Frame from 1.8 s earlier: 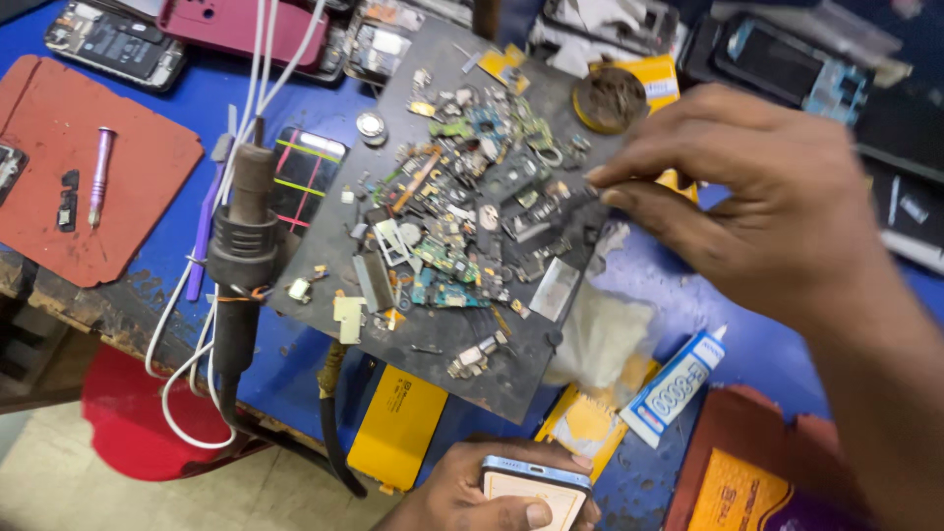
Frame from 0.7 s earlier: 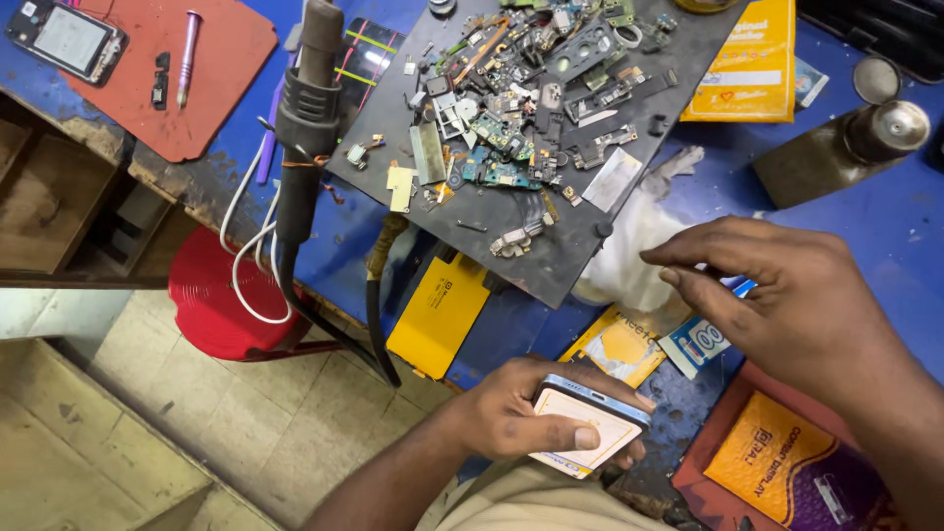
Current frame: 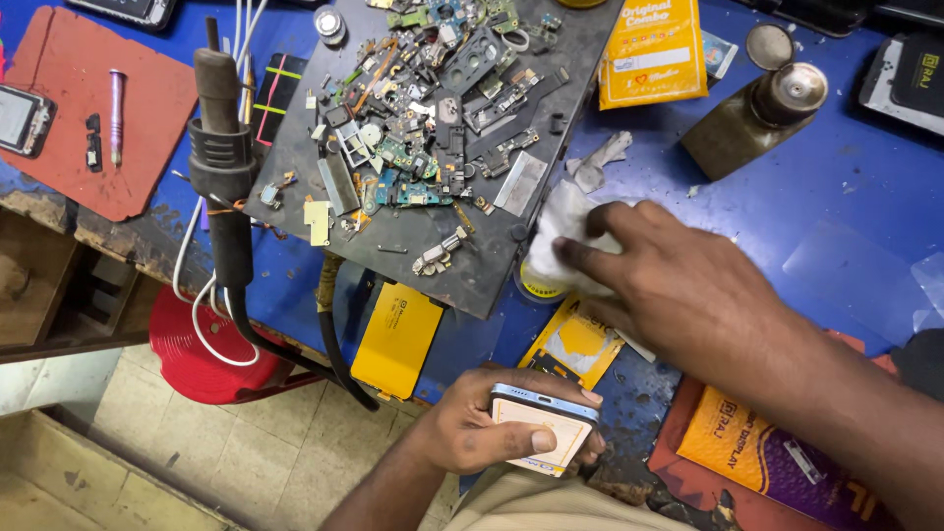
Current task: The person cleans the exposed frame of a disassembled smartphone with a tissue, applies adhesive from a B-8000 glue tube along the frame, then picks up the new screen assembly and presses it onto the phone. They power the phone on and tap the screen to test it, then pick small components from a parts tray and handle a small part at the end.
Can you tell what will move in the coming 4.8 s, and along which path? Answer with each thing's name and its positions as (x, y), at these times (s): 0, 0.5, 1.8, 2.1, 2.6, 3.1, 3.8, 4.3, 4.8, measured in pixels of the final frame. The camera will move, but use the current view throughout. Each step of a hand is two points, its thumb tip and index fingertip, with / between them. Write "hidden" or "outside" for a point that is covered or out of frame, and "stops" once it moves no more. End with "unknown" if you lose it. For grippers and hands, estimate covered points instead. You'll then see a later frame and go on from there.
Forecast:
light blue smartphone: (540, 429) (546, 431) (567, 393) hidden hidden hidden hidden hidden hidden
white cotton wad in clear plastic: (572, 236) (659, 208) (674, 217) stops
copper-coloured flex strip: (376, 77) (376, 77) (376, 77) (376, 77) (376, 77) (378, 83) (413, 92) hidden hidden
left hand: (545, 442)/(587, 407) (546, 444)/(592, 409) (578, 416)/(617, 387) unknown
right hand: (592, 306)/(581, 254) (585, 310)/(564, 272) (542, 62)/(481, 49) (558, 72)/(510, 64) (520, 97)/(467, 91) (476, 85)/(434, 71) (476, 80)/(440, 57) (474, 83)/(427, 59) (464, 89)/(444, 65)

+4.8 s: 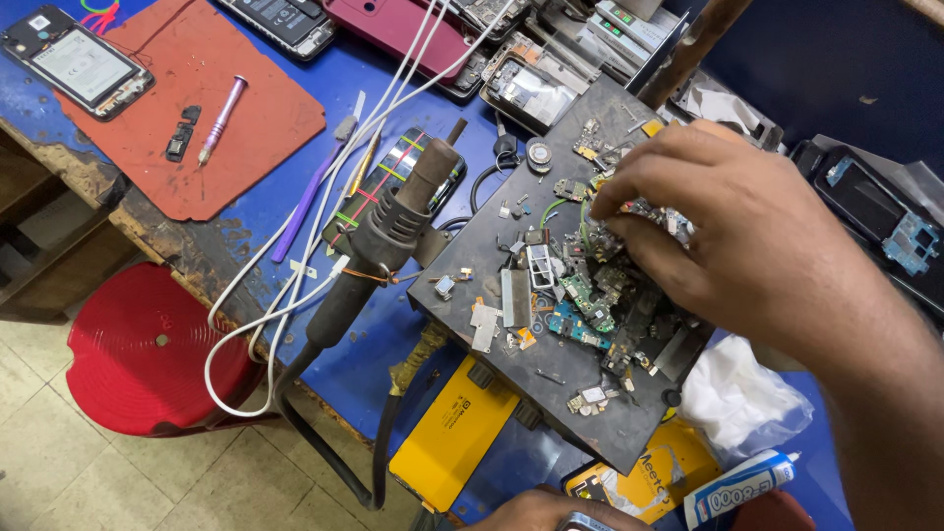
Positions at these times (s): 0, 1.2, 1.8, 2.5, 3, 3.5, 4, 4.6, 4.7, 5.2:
light blue smartphone: hidden hidden (589, 528) outside outside outside outside outside stops
tiny thin metal part: hidden hidden (602, 213) (759, 451) outside outside outside outside outside outside
right hand: (621, 240)/(608, 215) (586, 238)/(583, 213) (618, 217)/(636, 191) (695, 260)/(705, 220) outside outside outside outside outside outside

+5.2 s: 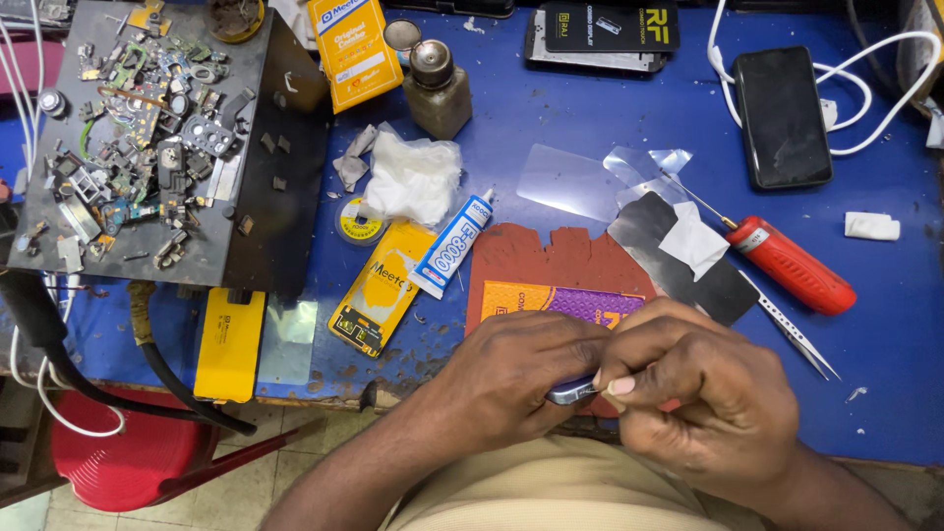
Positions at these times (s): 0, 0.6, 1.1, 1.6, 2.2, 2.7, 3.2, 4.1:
left hand: (589, 397)/(612, 358) (590, 398)/(621, 351) (566, 404)/(601, 363) (580, 405)/(594, 373) (584, 405)/(615, 355) (574, 422)/(587, 383) (580, 405)/(608, 365) (561, 413)/(611, 352)
right hand: (616, 398)/(635, 384) (597, 412)/(625, 400) (621, 416)/(654, 401) (626, 400)/(647, 388) (590, 417)/(615, 407) (637, 415)/(646, 402) (610, 409)/(645, 399) (609, 426)/(626, 431)

